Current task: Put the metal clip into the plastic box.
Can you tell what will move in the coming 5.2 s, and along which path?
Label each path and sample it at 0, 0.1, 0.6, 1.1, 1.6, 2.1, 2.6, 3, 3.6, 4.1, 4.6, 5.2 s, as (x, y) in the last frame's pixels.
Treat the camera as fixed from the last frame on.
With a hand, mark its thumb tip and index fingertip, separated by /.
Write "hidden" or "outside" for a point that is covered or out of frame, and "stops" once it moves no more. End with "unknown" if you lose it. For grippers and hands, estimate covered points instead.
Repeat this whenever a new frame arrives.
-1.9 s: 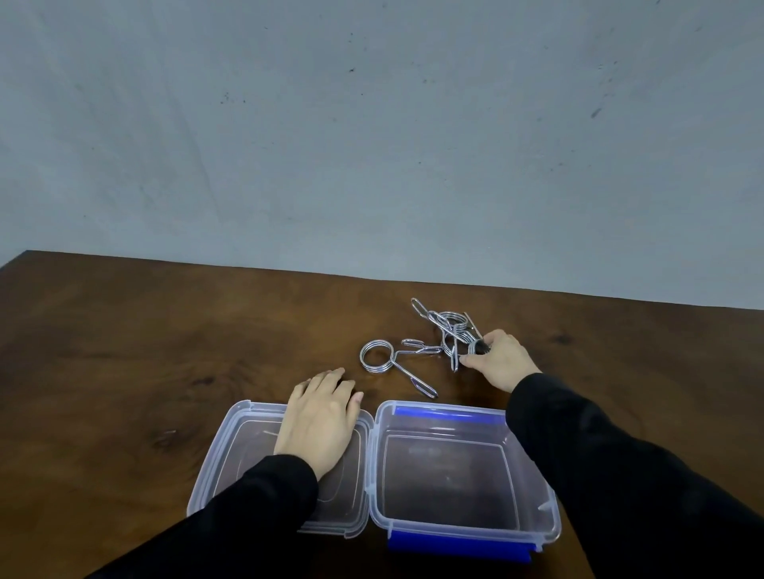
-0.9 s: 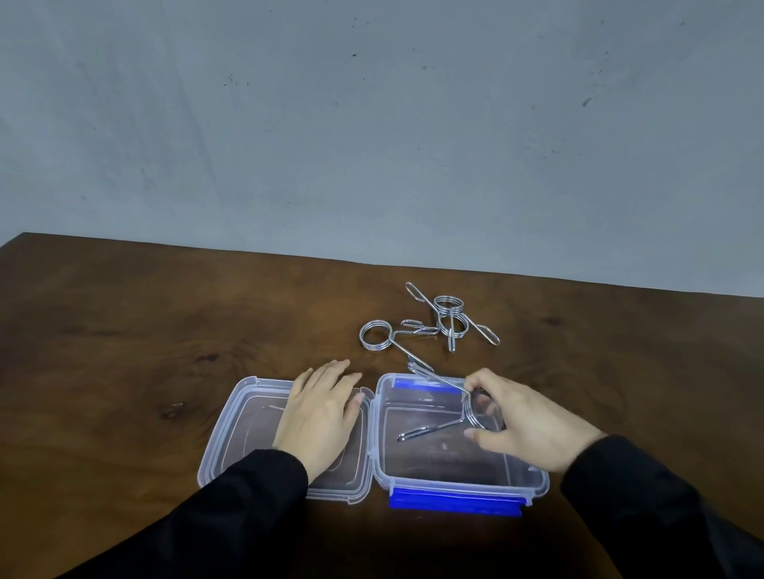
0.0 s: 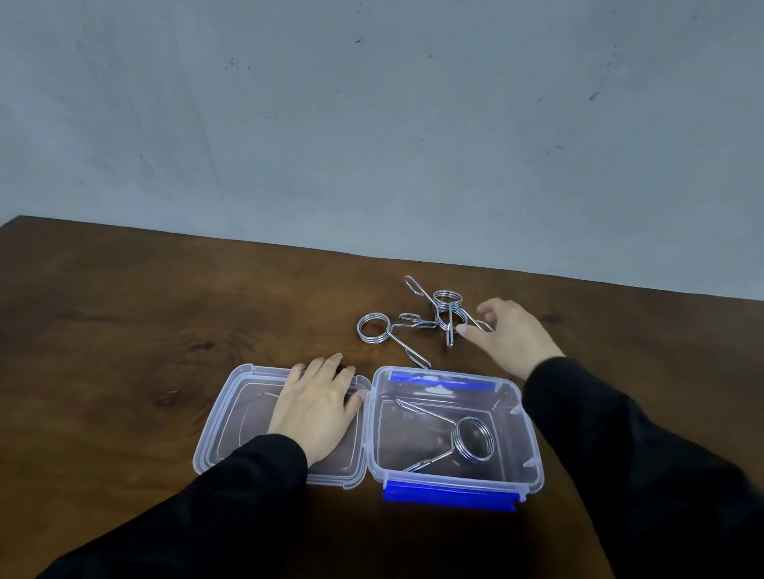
metal spring clip: (454, 310) (454, 310) (458, 310) (441, 388) (420, 428) stops
metal spring clip: (392, 330) (392, 330) (392, 330) (392, 330) (392, 330) (392, 330) (374, 330) (394, 304) (468, 405) (456, 424) (453, 432) (454, 434)
right hand: (458, 326)/(477, 315) (448, 325)/(485, 308) (453, 322)/(477, 321) (476, 416)/(449, 371) (443, 452)/(427, 401) (414, 354)/(415, 333) (371, 345)/(370, 315) (380, 323)/(389, 291) (484, 359)/(475, 382) (479, 397)/(478, 424) (482, 420)/(487, 422) (440, 327)/(456, 309)

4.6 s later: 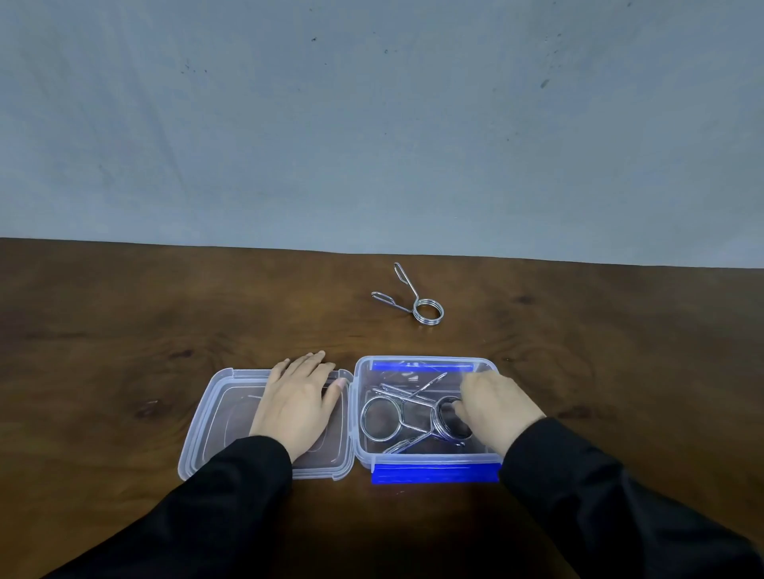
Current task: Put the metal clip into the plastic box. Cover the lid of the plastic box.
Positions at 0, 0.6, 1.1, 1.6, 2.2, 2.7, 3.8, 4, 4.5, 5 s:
metal spring clip: (413, 307) (413, 306) (408, 308) (421, 334) (416, 412) (411, 415) (403, 423) (403, 423) hidden hidden
clear plastic lid with label: (269, 423) (269, 423) (269, 423) (269, 423) (269, 423) (269, 423) (264, 423) (251, 443) (431, 349) (425, 392)
left hand: (338, 376)/(330, 366) (339, 375)/(330, 367) (341, 376)/(331, 362) (427, 371)/(422, 324) (412, 425)/(409, 375) (405, 429)/(410, 368) (273, 478)/(291, 469) (278, 467)/(301, 458) (381, 306)/(361, 265) (370, 370)/(359, 364)
right hand: (462, 399)/(468, 401) (418, 315)/(432, 297) (405, 317)/(412, 298) (409, 354)/(404, 308) (441, 421)/(440, 364) (434, 425)/(423, 379) (423, 454)/(418, 459) (410, 479)/(400, 426) (515, 356)/(511, 329) (498, 375)/(498, 364)

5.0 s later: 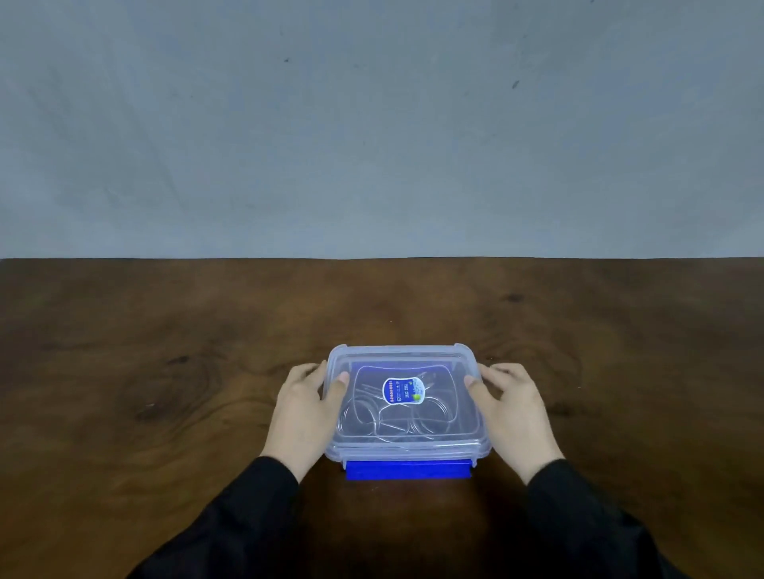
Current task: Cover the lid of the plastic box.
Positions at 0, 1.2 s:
left hand: (343, 372)/(337, 366) (382, 475)/(375, 428)
right hand: (470, 374)/(473, 363) (403, 357)/(415, 359)

